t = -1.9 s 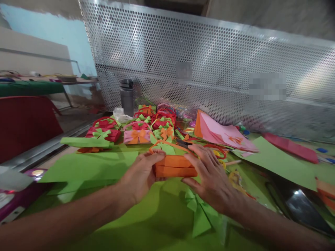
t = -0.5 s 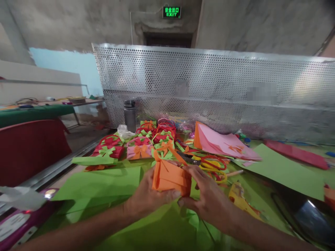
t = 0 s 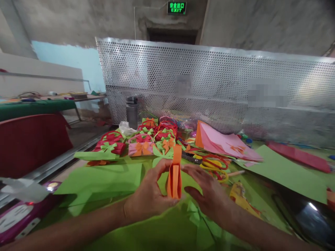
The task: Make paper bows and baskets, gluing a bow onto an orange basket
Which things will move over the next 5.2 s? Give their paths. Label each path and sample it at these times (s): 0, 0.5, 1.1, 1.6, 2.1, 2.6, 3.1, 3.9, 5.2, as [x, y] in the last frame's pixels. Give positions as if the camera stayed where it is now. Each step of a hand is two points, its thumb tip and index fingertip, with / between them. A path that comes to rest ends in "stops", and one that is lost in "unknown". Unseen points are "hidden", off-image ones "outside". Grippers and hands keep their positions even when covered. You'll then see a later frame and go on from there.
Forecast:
orange paper basket: [175, 178] [179, 186] [180, 189] [179, 186] [175, 181] [175, 181] [177, 184] [181, 152] [188, 153]
left hand: [180, 194]/[179, 166] [183, 197]/[184, 175] [183, 197]/[186, 177] [181, 195]/[185, 177] [181, 192]/[180, 171] [179, 191]/[179, 173] [181, 194]/[180, 171] [173, 134]/[184, 141] [188, 147]/[191, 146]
right hand: [187, 186]/[180, 169] [180, 198]/[180, 176] [181, 197]/[182, 183] [184, 188]/[185, 182] unknown

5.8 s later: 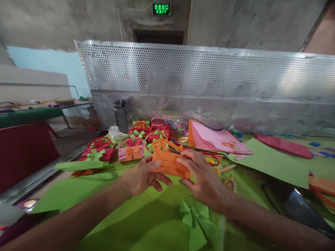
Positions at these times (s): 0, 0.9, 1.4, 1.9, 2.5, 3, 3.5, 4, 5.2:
orange paper basket: [171, 162] [168, 172] [169, 170] [169, 163] [168, 162] [168, 164] [168, 164] [175, 151] [175, 152]
left hand: [164, 163]/[170, 162] [165, 158]/[169, 165] [165, 156]/[171, 165] [161, 153]/[166, 160] [159, 153]/[163, 159] unknown
right hand: [184, 177]/[176, 161] [188, 178]/[174, 171] [188, 177]/[175, 174] [189, 167]/[185, 161] [188, 162]/[187, 163] [185, 165]/[186, 165] [186, 166]/[188, 167] [190, 157]/[193, 160] [191, 158]/[193, 161]

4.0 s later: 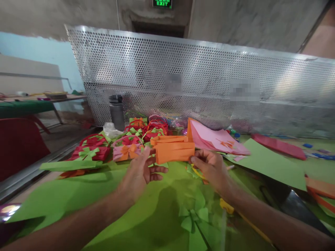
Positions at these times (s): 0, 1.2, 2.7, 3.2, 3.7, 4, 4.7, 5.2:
orange paper basket: [174, 151] [175, 152] [170, 161] [172, 165] [172, 164] [171, 166] [172, 170] [174, 171]
left hand: [152, 146]/[158, 150] [160, 161]/[156, 166] [161, 156]/[155, 152] [163, 160]/[157, 158] [165, 163]/[160, 161] [166, 164]/[162, 162] [167, 167]/[164, 165] [167, 167]/[162, 166]
right hand: [190, 157]/[193, 161] [191, 159]/[193, 162] [190, 158]/[190, 165] [190, 155]/[189, 163] [187, 158]/[186, 164] [187, 163]/[189, 167] [184, 171]/[181, 159] [189, 162]/[183, 155]

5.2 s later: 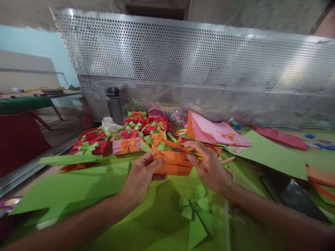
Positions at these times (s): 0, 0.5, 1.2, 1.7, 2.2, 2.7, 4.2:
right hand: [189, 154]/[183, 147] [190, 155]/[183, 156] [191, 162]/[178, 153] [189, 160]/[178, 160] [189, 163]/[178, 165] [190, 166]/[176, 168] [183, 158]/[184, 160]

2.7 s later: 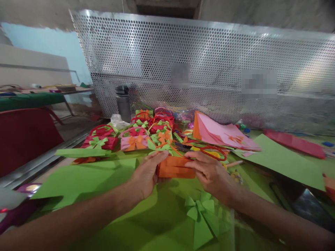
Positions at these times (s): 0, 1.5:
orange paper basket: [176, 167] [180, 161]
left hand: [170, 152]/[169, 156] [180, 161]/[176, 157]
right hand: [197, 167]/[182, 168] [191, 157]/[191, 160]

